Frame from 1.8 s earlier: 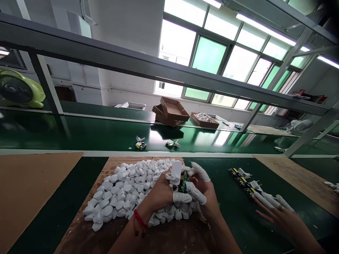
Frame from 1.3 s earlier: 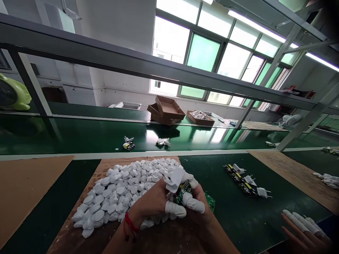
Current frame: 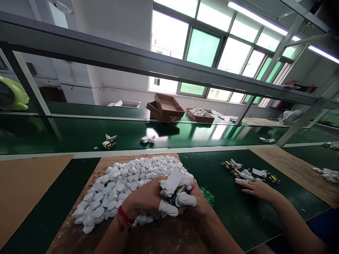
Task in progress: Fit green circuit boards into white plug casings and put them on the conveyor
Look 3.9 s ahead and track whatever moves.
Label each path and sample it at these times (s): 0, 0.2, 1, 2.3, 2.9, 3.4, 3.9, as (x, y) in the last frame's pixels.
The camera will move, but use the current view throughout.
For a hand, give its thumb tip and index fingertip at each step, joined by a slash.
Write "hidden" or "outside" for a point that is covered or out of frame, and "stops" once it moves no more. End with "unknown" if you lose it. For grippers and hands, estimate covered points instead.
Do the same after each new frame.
green circuit board with white plug: (176, 190) (175, 192) (176, 183) (172, 175) (170, 176) (177, 182) (162, 163)
left hand: (181, 221)/(189, 193) (179, 223)/(190, 197) (191, 201)/(188, 173) (194, 165)/(191, 156) (185, 186)/(181, 170) (194, 204)/(188, 180) (175, 174)/(172, 162)
right hand: (180, 201)/(173, 185) (180, 202)/(176, 188) (185, 180)/(176, 168) (186, 170)/(170, 163) (183, 179)/(174, 160) (189, 190)/(172, 167) (198, 167)/(189, 161)

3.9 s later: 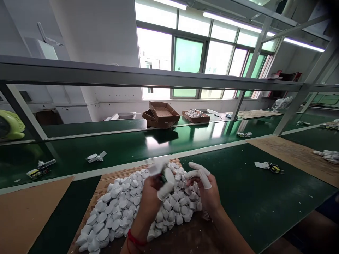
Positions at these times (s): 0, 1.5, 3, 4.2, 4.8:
green circuit board with white plug: (160, 172) (168, 177) (167, 173) stops
left hand: (175, 182)/(171, 169) (177, 185)/(173, 171) (164, 180)/(166, 162) (173, 180)/(167, 164) (174, 179)/(166, 163)
right hand: (197, 171)/(188, 166) (179, 183)/(182, 178) (187, 184)/(185, 186) (194, 173)/(200, 165) (195, 171)/(195, 165)

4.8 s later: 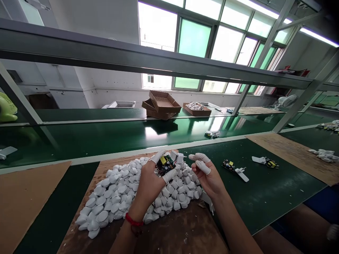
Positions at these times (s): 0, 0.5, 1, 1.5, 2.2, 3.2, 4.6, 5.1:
green circuit board with white plug: (167, 163) (149, 152) (147, 155) (158, 158) (174, 188) (182, 203) (182, 204) (177, 196)
left hand: (174, 168)/(166, 153) (159, 159)/(153, 153) (156, 159)/(152, 156) (165, 163)/(158, 147) (179, 207)/(176, 158) (181, 230)/(179, 156) (186, 234)/(186, 162) (182, 218)/(179, 157)
right hand: (196, 162)/(196, 156) (169, 198)/(159, 195) (167, 200)/(155, 197) (191, 167)/(187, 175) (191, 177)/(189, 166) (195, 202)/(180, 191) (195, 206)/(184, 203) (187, 191)/(178, 172)

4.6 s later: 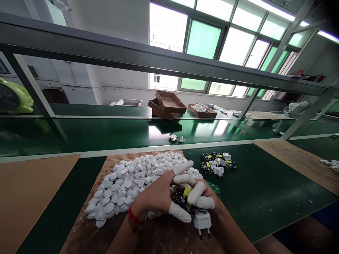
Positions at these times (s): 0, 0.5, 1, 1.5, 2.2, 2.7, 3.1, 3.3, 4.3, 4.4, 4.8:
green circuit board with white plug: (188, 201) (186, 192) (186, 187) (194, 203) (132, 142) (100, 144) (66, 148) stops
green circuit board with white plug: (215, 190) (215, 190) (215, 190) (215, 190) hidden hidden hidden (213, 191) (163, 160) (151, 154) (146, 153)
left hand: (191, 231)/(192, 161) (187, 215)/(184, 156) (188, 201)/(188, 157) (193, 230)/(195, 162) (126, 145)/(128, 137) (91, 152)/(99, 142) (181, 168)/(186, 162) (216, 220)/(223, 218) (154, 148)/(175, 154) (144, 146)/(163, 149) (139, 150)/(154, 144)
right hand: (200, 205)/(189, 202) (193, 190)/(184, 170) (195, 175)/(185, 175) (202, 203)/(191, 193) (214, 163)/(197, 161) (210, 167)/(193, 167) (210, 191)/(210, 177) (223, 174)/(218, 166) (181, 151)/(178, 141) (185, 150)/(182, 143) (187, 156)/(184, 155)

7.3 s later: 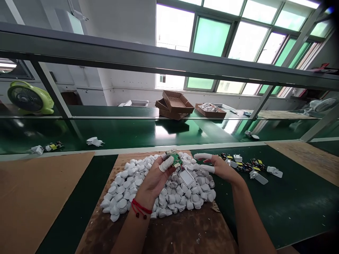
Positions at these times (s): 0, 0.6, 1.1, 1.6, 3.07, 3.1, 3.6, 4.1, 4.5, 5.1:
green circuit board with white plug: (176, 163) (181, 165) (182, 166) (184, 172) (184, 183) (184, 183) (183, 182) (184, 172) (183, 168) (182, 165)
small white pad: hidden (204, 150) (186, 169) (187, 175) (187, 184) (187, 184) (187, 183) (187, 169) (184, 163) (183, 162)
left hand: (174, 156)/(174, 154) (184, 169)/(180, 153) (189, 178)/(186, 154) (188, 192)/(187, 158) (187, 207)/(196, 169) (187, 206)/(195, 169) (186, 204)/(194, 168) (191, 180)/(189, 158) (192, 172)/(185, 154) (193, 176)/(184, 150)
right hand: (198, 165)/(194, 162) (202, 149)/(200, 152) (190, 172)/(188, 165) (186, 176)/(182, 150) (188, 183)/(176, 165) (188, 184)/(176, 164) (187, 174)/(174, 157) (185, 161)/(176, 149) (185, 161)/(177, 150) (185, 164)/(178, 147)

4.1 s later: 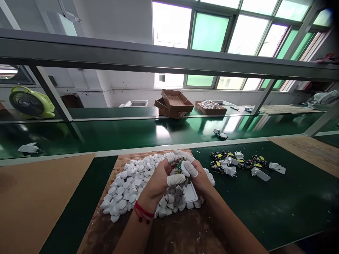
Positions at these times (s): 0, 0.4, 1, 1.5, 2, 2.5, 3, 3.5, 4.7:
green circuit board with white plug: (182, 171) (181, 167) (180, 164) (172, 159) (178, 159) (183, 162) (153, 150) (159, 154) (184, 171)
small white pad: (185, 169) (182, 162) (181, 161) (175, 158) (168, 155) (162, 152) (156, 149) (163, 153) hidden
left hand: (188, 180)/(187, 157) (189, 172)/(183, 153) (191, 175)/(182, 150) (182, 165)/(173, 147) (170, 153)/(175, 151) (172, 166)/(181, 148) (152, 144)/(157, 147) (160, 147)/(164, 151) (188, 181)/(183, 151)
right hand: (183, 161)/(174, 148) (183, 160)/(175, 150) (183, 164)/(176, 146) (188, 164)/(180, 146) (185, 162)/(183, 152) (199, 150)/(189, 146) (187, 172)/(184, 165) (185, 160)/(182, 159) (205, 167)/(197, 165)

